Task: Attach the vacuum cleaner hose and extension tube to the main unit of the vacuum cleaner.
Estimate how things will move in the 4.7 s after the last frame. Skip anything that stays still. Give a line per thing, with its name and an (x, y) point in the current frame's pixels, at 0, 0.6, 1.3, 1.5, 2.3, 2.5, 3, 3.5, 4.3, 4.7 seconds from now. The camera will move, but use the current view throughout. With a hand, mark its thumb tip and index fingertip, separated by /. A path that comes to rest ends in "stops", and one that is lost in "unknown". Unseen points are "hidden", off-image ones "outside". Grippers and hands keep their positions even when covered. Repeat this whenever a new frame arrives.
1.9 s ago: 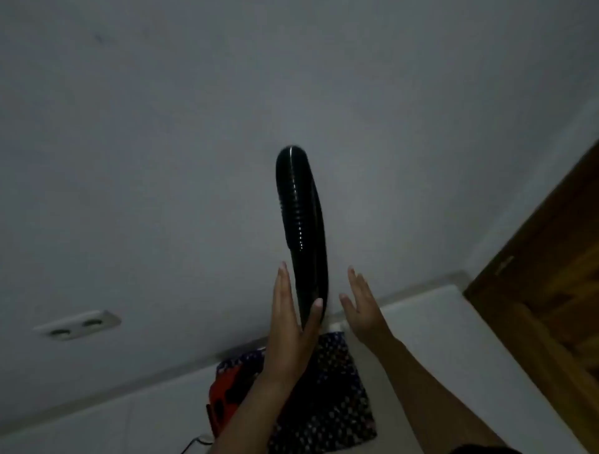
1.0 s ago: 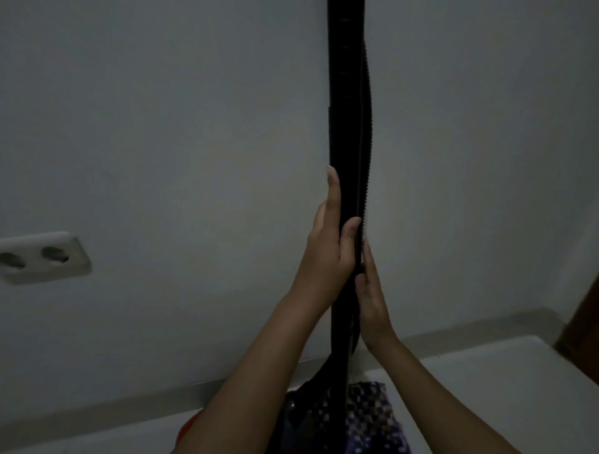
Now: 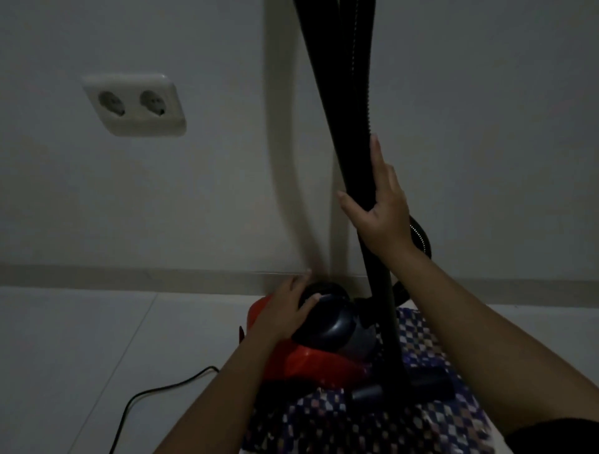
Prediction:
red and black vacuum cleaner body: (309, 344) (273, 348) outside outside (0, 350) (11, 353) (27, 353) stops
black vacuum tube with hose and floor nozzle: (358, 178) outside hidden outside outside outside outside outside outside outside
left hand: (316, 291)/(308, 268) (287, 289)/(297, 268) outside outside outside outside outside outside outside outside
right hand: (337, 188)/(377, 128) (350, 37)/outside outside outside outside outside outside outside outside outside

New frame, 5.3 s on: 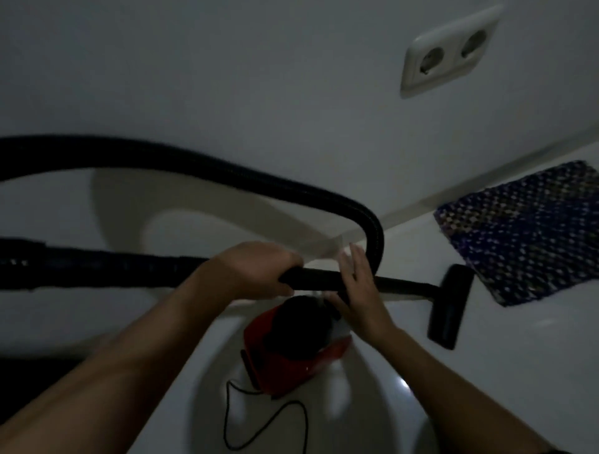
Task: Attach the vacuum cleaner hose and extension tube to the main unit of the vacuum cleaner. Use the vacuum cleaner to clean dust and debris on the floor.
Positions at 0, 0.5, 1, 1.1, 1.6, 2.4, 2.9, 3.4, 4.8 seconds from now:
black vacuum tube with hose and floor nozzle: (314, 279) (387, 333) (451, 443) outside outside outside outside outside outside
left hand: (294, 288)/(299, 274) (362, 349)/(366, 344) outside outside outside outside outside outside outside
right hand: (320, 285)/(336, 245) (396, 328)/(401, 317) (467, 407)/(461, 395) (498, 431)/(488, 416) outside outside outside outside outside

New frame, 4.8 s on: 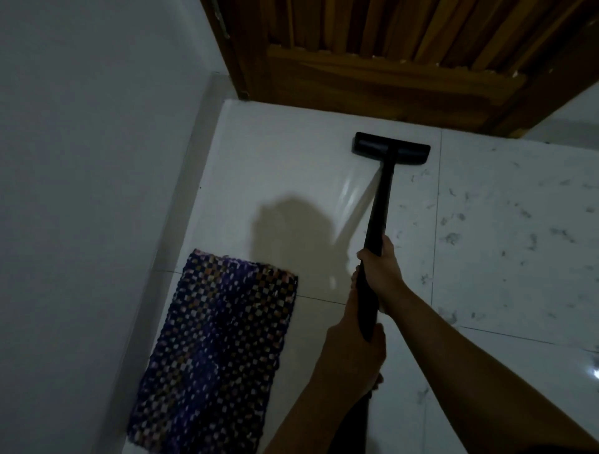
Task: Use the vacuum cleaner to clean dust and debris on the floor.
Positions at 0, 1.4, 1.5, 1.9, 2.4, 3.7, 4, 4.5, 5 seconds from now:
black vacuum tube with hose and floor nozzle: (372, 262) outside outside outside outside outside outside outside outside
left hand: (379, 318)/(362, 275) outside outside outside outside outside outside outside outside
right hand: (360, 255)/(366, 235) outside outside outside outside outside outside outside outside

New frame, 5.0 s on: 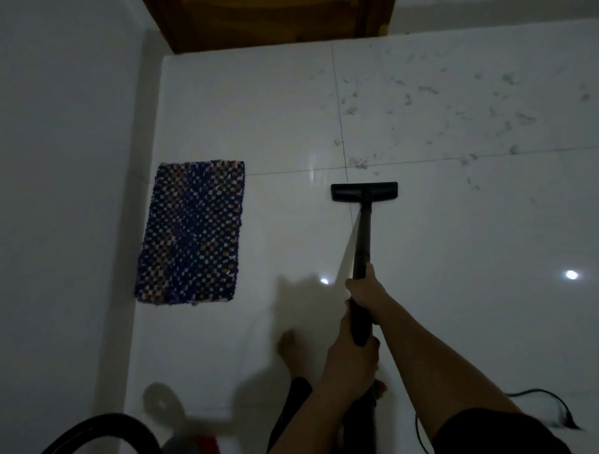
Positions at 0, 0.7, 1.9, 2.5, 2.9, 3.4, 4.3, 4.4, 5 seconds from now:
black vacuum tube with hose and floor nozzle: (360, 281) (323, 183) (334, 66) (356, 50) (360, 50) (370, 62) (383, 118) (386, 123) (421, 179)
left hand: (372, 336)/(365, 310) (323, 204)/(320, 194) (336, 72)/(330, 72) (356, 55)/(352, 52) (361, 56)/(356, 53) (371, 70)/(366, 69) (385, 134)/(381, 122) (388, 140)/(384, 128) (442, 205)/(427, 190)
right hand: (346, 282)/(365, 259) (314, 193)/(333, 175) (328, 75)/(339, 63) (350, 60)/(362, 51) (353, 60)/(366, 52) (363, 72)/(375, 61) (376, 125)/(394, 115) (378, 130)/(395, 121) (409, 187)/(423, 169)

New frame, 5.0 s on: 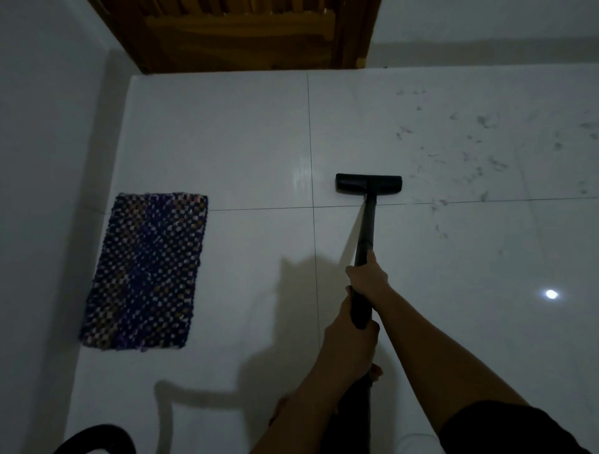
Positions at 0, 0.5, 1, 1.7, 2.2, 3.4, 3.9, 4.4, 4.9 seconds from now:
black vacuum tube with hose and floor nozzle: (361, 267) (378, 340) (431, 388) (493, 418) (468, 346) (439, 173) (415, 116) (447, 91) (508, 114)
left hand: (370, 317)/(362, 288) (391, 417)/(387, 391) outside/(442, 446) outside (505, 421)/(484, 386) (462, 202)/(452, 186) (428, 137)/(414, 132) (461, 106)/(450, 99) (532, 131)/(525, 122)
right hand: (352, 268)/(371, 244) (365, 339)/(386, 309) (408, 381)/(430, 348) (462, 417)/(470, 378) (444, 345)/(458, 313) (423, 184)/(435, 166) (403, 125)/(418, 110) (431, 104)/(445, 91) (488, 126)/(499, 114)

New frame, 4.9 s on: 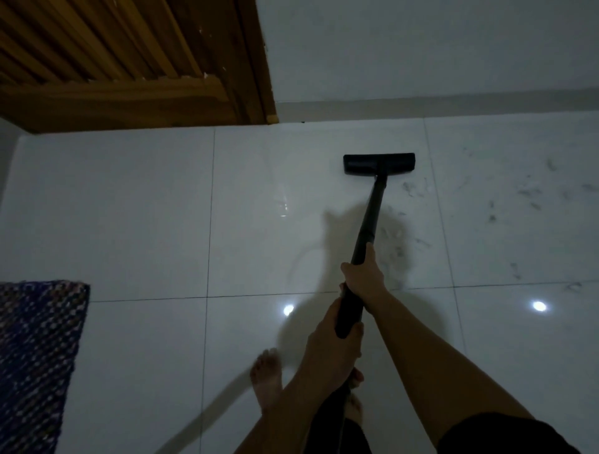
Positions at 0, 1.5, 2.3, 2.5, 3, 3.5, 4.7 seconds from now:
black vacuum tube with hose and floor nozzle: (358, 262) (427, 404) outside outside outside outside outside
left hand: (359, 317)/(358, 294) outside outside outside outside outside outside
right hand: (343, 266)/(368, 240) (403, 393)/(424, 352) outside/(400, 445) outside outside outside outside

